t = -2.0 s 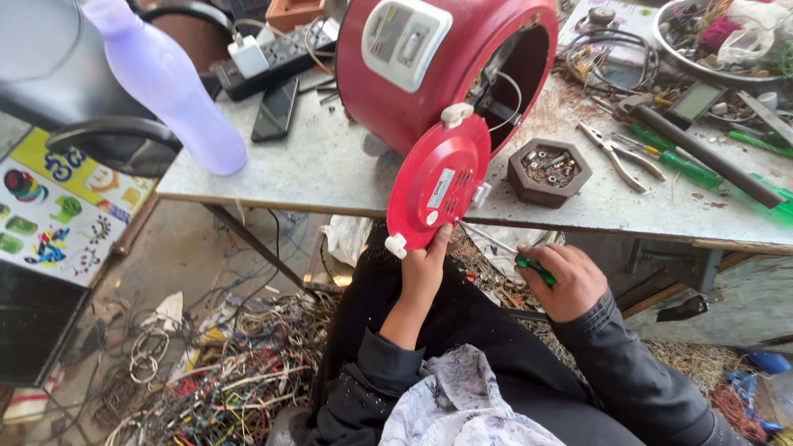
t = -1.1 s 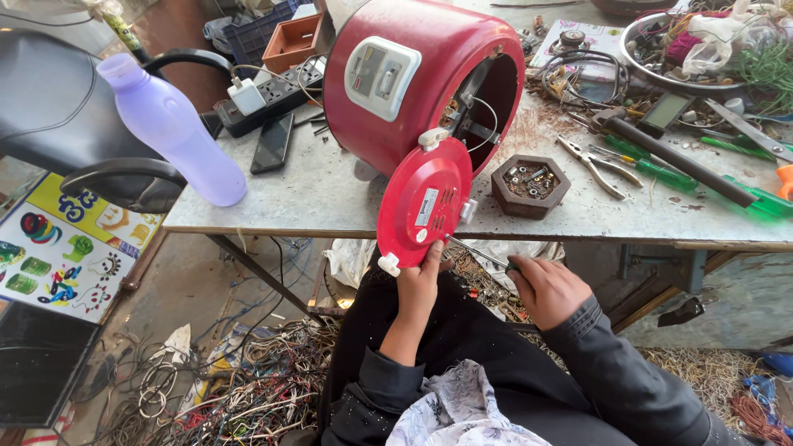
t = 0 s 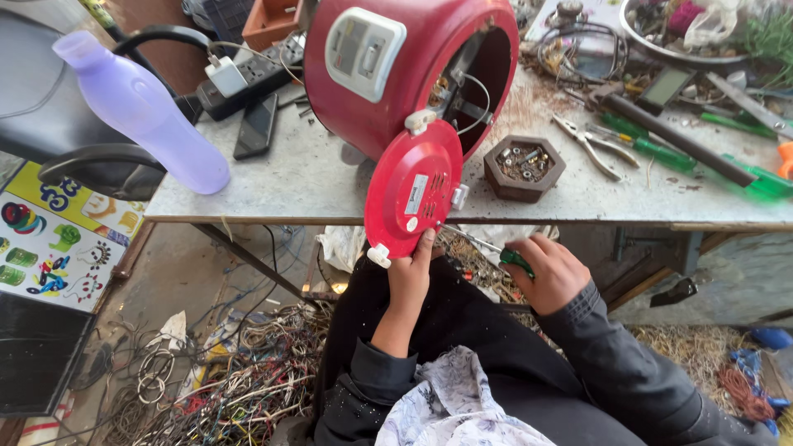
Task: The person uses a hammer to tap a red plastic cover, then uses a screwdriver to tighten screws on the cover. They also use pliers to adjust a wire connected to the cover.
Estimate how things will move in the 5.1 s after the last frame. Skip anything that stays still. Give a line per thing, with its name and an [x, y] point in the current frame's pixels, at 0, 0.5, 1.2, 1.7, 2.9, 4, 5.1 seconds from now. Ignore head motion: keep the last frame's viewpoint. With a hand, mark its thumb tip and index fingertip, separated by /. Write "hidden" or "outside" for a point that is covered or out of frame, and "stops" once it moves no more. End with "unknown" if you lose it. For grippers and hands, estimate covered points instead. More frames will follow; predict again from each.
round red cooker base cover: [414, 188] [423, 195] [425, 187] [419, 180] [418, 180] [427, 181] [429, 179]
green-handled screwdriver: [496, 250] [490, 250] [492, 239] [472, 230] [508, 249] [512, 268] [505, 247]
left hand: [428, 234]/[432, 221] [432, 235]/[430, 224] [432, 232]/[435, 223] [436, 232]/[443, 221] [439, 225]/[441, 216] [451, 228]/[450, 221] [437, 226]/[440, 215]
right hand: [509, 268]/[513, 250] [510, 261]/[504, 248] [508, 252]/[504, 238] [459, 237]/[468, 222] [527, 261]/[511, 243] [529, 290]/[521, 262] [527, 257]/[509, 241]

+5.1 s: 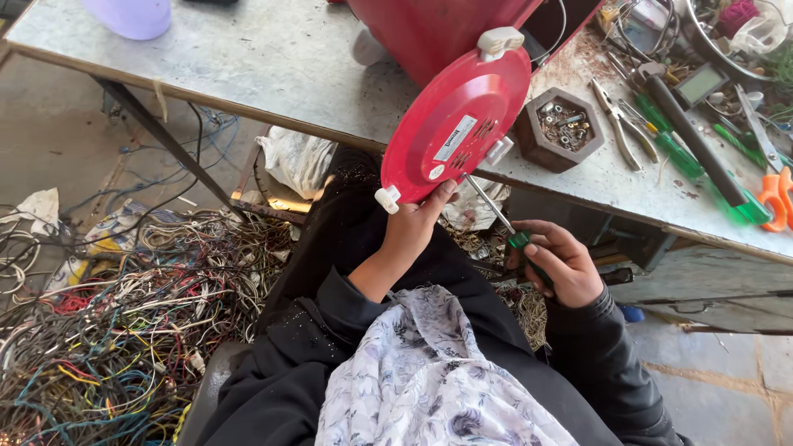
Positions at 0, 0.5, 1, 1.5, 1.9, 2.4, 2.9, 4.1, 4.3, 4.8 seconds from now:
green-handled screwdriver: [509, 229] [511, 229] [508, 213] [515, 224] [512, 221] [512, 224] [510, 230] [509, 224] [516, 220] [506, 225]
right hand: [531, 247]/[516, 224] [535, 245]/[516, 225] [529, 243]/[519, 221] [529, 247]/[531, 223] [530, 241]/[531, 230] [520, 244]/[531, 230] [516, 249]/[529, 236] [526, 250]/[520, 222] [528, 242]/[541, 209] [514, 243]/[525, 227]

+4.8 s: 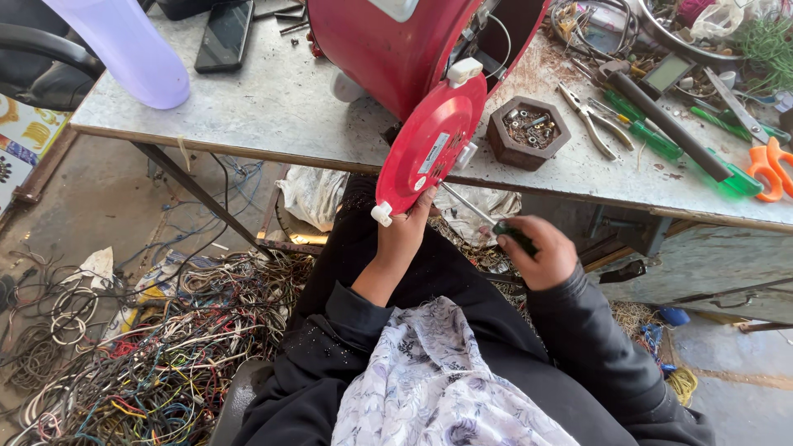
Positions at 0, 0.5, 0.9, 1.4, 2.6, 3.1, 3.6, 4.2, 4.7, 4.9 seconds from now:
round red cooker base cover: [432, 142] [438, 144] [434, 146] [424, 141] [501, 214] [488, 223] [462, 259] [454, 250] [453, 270] [452, 273]
green-handled screwdriver: [492, 222] [490, 228] [487, 224] [506, 215] hidden hidden [477, 202] [481, 158] [479, 176] [483, 192]
left hand: [434, 188]/[435, 177] [435, 189]/[435, 178] [434, 190]/[435, 180] [431, 191]/[434, 182] [436, 189]/[441, 169] [447, 183]/[440, 178] [462, 199]/[454, 192] [457, 171]/[454, 169] [455, 187]/[452, 182] [452, 195]/[449, 190]
right hand: [502, 237]/[509, 221] [496, 238]/[489, 230] [489, 242]/[502, 225] [509, 234]/[519, 212] [505, 200]/[484, 176] [496, 204]/[469, 188] [464, 222]/[462, 197] [471, 179]/[466, 170] [467, 210]/[467, 197] [462, 226]/[461, 217]

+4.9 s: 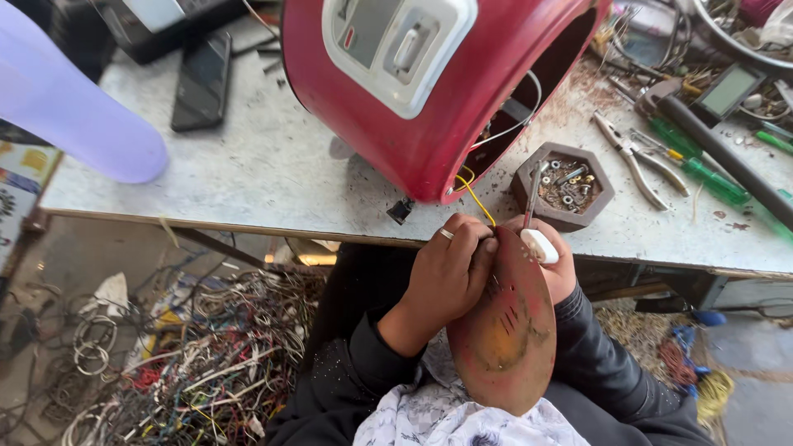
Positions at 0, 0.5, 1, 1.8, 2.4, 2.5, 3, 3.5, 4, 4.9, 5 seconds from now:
round red cooker base cover: [502, 325] [497, 322] [498, 336] [493, 339] [488, 339] [487, 337] [485, 336] [482, 334] [507, 332] [510, 323] [516, 320]
green-handled screwdriver: [532, 202] [557, 268] [571, 288] [564, 291] [579, 275] [579, 272] [584, 264] [572, 270] [561, 270] [639, 243] [637, 253]
left hand: [491, 241]/[487, 235] [480, 241]/[479, 234] [483, 257]/[481, 248] [472, 259]/[476, 254] [471, 256]/[473, 254] [468, 255]/[471, 252] [470, 253]/[473, 253] [468, 252]/[471, 250] [484, 257]/[485, 245] [472, 249]/[470, 235] [479, 250]/[477, 239]
right hand: [508, 248]/[506, 233] [571, 301]/[552, 270] [593, 306]/[565, 277] [590, 304]/[554, 282] [602, 295]/[567, 263] [599, 296]/[562, 260] [593, 286]/[579, 232] [592, 290]/[578, 252] [582, 273]/[562, 261] [641, 279]/[632, 255] [645, 295]/[628, 267]

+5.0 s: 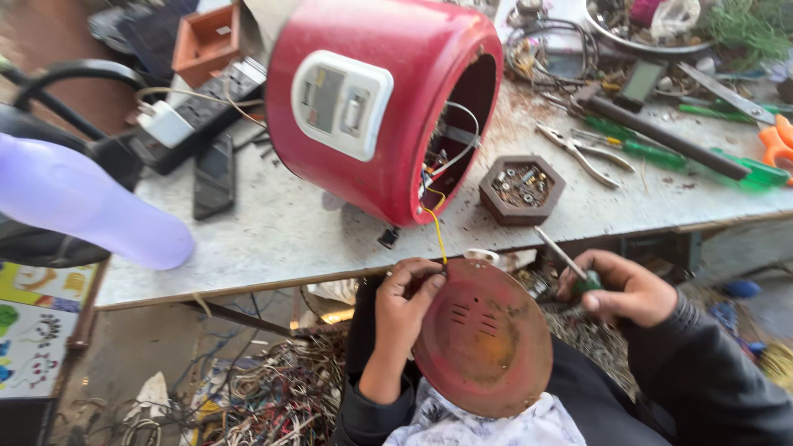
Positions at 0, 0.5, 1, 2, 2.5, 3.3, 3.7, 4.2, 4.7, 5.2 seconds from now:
round red cooker base cover: [482, 337] [477, 279] [493, 264] [482, 287] [480, 275] [491, 276] [488, 274] [493, 270] [486, 276] [483, 288]
green-handled screwdriver: [574, 266] [579, 231] [643, 136] [531, 307] [506, 309] [501, 293] [492, 284] [484, 282] [484, 267] [499, 268]
metal long-nose pliers: [580, 151] [580, 151] [609, 133] [491, 295] [474, 289] [469, 276] [465, 272] [464, 272] [464, 274] [457, 276]
left hand: [441, 279]/[438, 270] [444, 272]/[441, 259] [440, 277]/[418, 264] [426, 290]/[420, 274] [479, 317]/[444, 290] [461, 300]/[448, 291] [465, 304]/[448, 280] [454, 302]/[447, 277] [470, 309]/[450, 277] [470, 307]/[443, 275]
right hand: [586, 301]/[571, 280] [576, 254]/[594, 232] [639, 141]/[630, 127] [523, 298]/[518, 283] [496, 311]/[499, 292] [487, 299]/[492, 282] [475, 293]/[483, 280] [476, 286]/[481, 270] [467, 280]/[477, 270] [492, 288]/[486, 262]

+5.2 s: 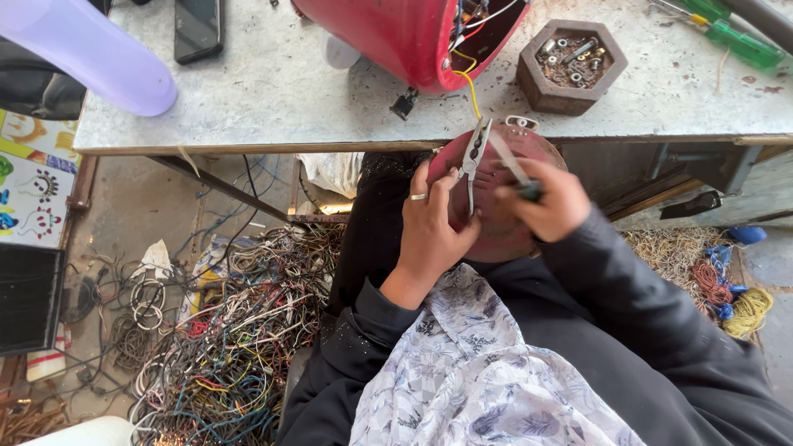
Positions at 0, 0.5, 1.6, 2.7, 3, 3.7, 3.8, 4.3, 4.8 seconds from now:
round red cooker base cover: [496, 192] [497, 189] [494, 198] [495, 199] [491, 204] stops
green-handled screwdriver: [518, 173] [560, 205] [572, 210] [578, 206] [582, 204] [575, 211] [576, 212] [584, 217] [584, 214]
metal long-nose pliers: [470, 166] [467, 167] [453, 162] [456, 164] [442, 174] [443, 189] [444, 192] [447, 196] [448, 178]
left hand: [477, 212]/[454, 171] [471, 207]/[451, 169] [450, 186]/[435, 154] [458, 187]/[442, 147] [440, 193]/[430, 168] [434, 199]/[438, 189] [433, 205]/[436, 206] [428, 188]/[435, 194] [443, 185]/[434, 175]
right hand: [505, 195]/[504, 165] [541, 222]/[544, 208] [536, 239]/[538, 230] [548, 236]/[544, 228] [551, 233]/[545, 224] [544, 234]/[541, 228] [545, 233]/[544, 229] [552, 233]/[547, 229] [553, 235]/[547, 225]

